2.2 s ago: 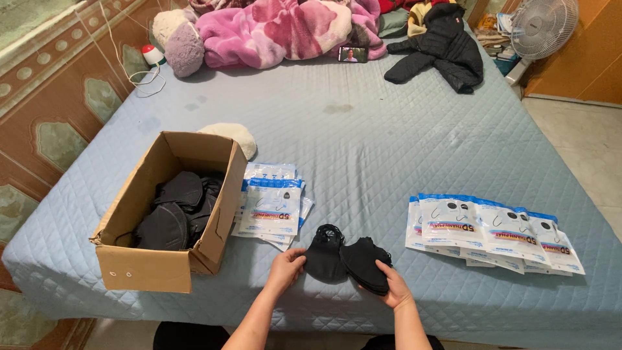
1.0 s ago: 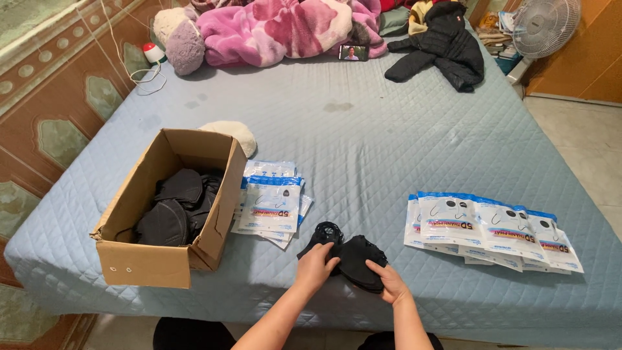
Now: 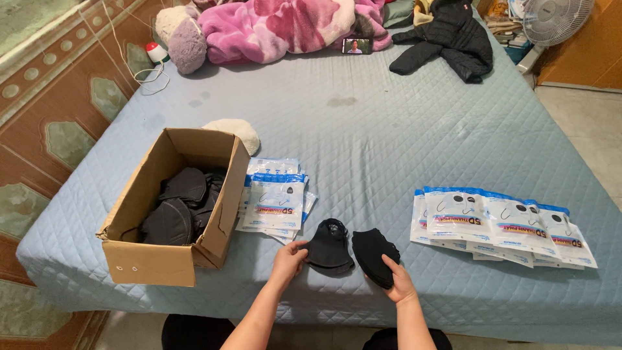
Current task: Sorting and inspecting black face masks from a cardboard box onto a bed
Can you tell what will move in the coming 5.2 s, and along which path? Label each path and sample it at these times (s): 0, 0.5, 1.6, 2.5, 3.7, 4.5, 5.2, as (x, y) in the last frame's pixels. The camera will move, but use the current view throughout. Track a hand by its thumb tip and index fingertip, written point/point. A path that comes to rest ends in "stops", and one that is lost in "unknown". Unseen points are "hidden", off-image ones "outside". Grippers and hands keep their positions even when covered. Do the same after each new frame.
black face mask: (375, 255) (371, 255) (362, 258) (330, 235) (325, 252) (320, 247) (320, 247)
left hand: (306, 251)/(309, 242) (305, 253)/(312, 246) (334, 251)/(331, 238) (310, 236)/(308, 233) (306, 252)/(312, 246) (305, 250)/(306, 240) (340, 257)/(338, 242)
right hand: (382, 256)/(374, 250) (380, 257)/(370, 251) (370, 263)/(364, 252) (380, 255)/(370, 247) (380, 256)/(370, 251) (375, 258)/(368, 251) (370, 260)/(364, 254)

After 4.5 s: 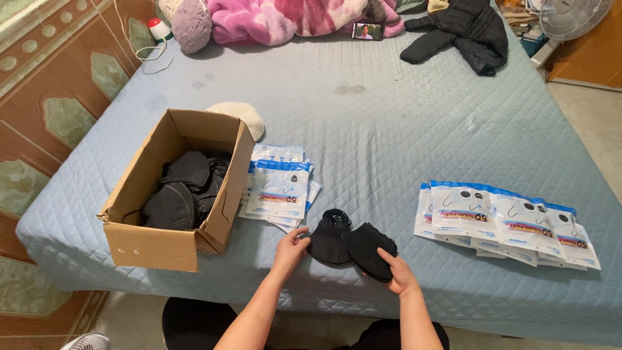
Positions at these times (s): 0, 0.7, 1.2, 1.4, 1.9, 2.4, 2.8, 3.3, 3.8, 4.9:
black face mask: (370, 249) (368, 249) (357, 246) (346, 226) (330, 238) (330, 239) (331, 240) (330, 240) (330, 241) (324, 231)
left hand: (308, 240)/(309, 229) (343, 248)/(341, 233) (333, 242)/(334, 242) (322, 226)/(321, 224) (306, 240)/(313, 234) (307, 240)/(312, 235) (307, 241)/(313, 236) (306, 241)/(313, 236) (307, 241)/(312, 236) (343, 248)/(340, 231)

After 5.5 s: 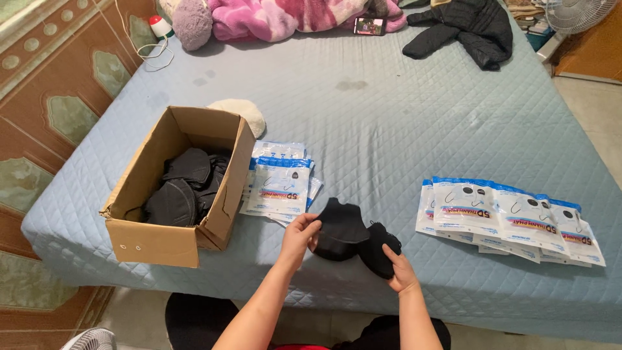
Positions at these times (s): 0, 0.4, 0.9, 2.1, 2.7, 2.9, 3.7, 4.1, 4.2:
black face mask: (341, 223) (331, 235) (330, 237) (326, 226) (326, 226) (326, 226) hidden hidden hidden
black face mask: (379, 248) (377, 246) (374, 244) (369, 249) (368, 248) (368, 249) (331, 235) stops
left hand: (319, 221)/(319, 219) (309, 236)/(316, 228) (310, 237)/(315, 230) (339, 242)/(337, 225) (341, 246)/(339, 230) (343, 247)/(344, 235) (306, 233)/(311, 228) stops

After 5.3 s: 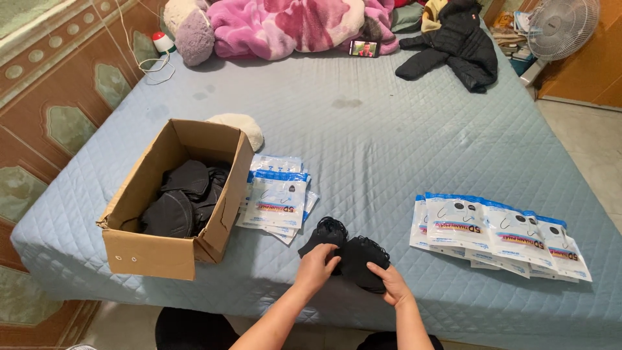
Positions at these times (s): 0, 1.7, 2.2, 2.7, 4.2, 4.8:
black face mask: (364, 262) (373, 261) (373, 260) (373, 261) (329, 233) (324, 247)
right hand: (368, 263)/(363, 255) (378, 260)/(372, 254) (378, 260)/(372, 254) (379, 259)/(372, 253) (386, 253)/(375, 248) (385, 258)/(371, 253)

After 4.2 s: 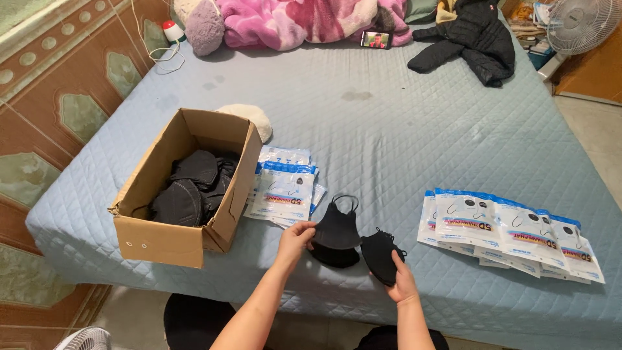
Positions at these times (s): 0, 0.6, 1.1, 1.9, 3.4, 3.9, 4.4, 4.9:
stack of black face masks: (380, 257) (377, 257) (374, 258) (366, 263) (368, 262) (375, 269) (380, 257) (368, 262)
black face mask: (336, 228) (331, 243) (332, 244) (334, 241) (331, 235) hidden hidden hidden
black face mask: (380, 255) (377, 255) (374, 256) (366, 261) (366, 259) (352, 246) (334, 242) (333, 243)
left hand: (313, 230)/(316, 225) (306, 242)/(311, 236) (310, 243)/(314, 235) (327, 267)/(319, 232) (341, 254)/(342, 249) (331, 245)/(333, 244) (311, 242)/(313, 239) (316, 246)/(318, 239)
right hand: (393, 251)/(382, 245) (392, 255)/(378, 250) (389, 254)/(376, 249) (376, 257)/(365, 254) (375, 257)/(367, 252) (378, 258)/(370, 249) (389, 255)/(383, 247) (375, 259)/(367, 254)

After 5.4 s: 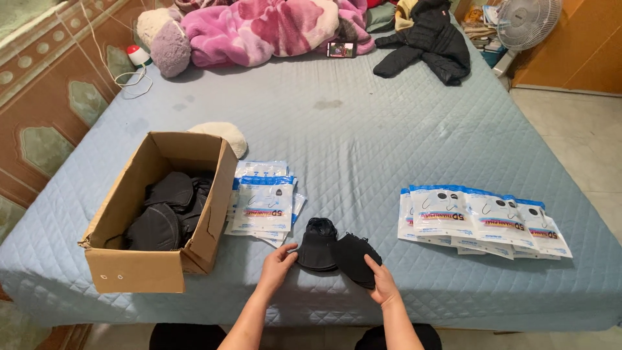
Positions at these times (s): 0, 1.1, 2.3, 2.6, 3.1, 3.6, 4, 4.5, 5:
black face mask: (356, 258) (354, 260) (326, 240) (316, 246) stops
left hand: (296, 254)/(298, 245) (289, 251)/(292, 244) (303, 237)/(304, 234) (292, 250)/(296, 243) (295, 255)/(301, 249) stops
right hand: (366, 256)/(355, 252) (361, 258)/(354, 253) (364, 256)/(357, 254) (373, 254)/(367, 246) (370, 254)/(362, 250) (370, 254)/(360, 248) (370, 254)/(360, 248) (368, 255)/(360, 254) (366, 256)/(353, 254)

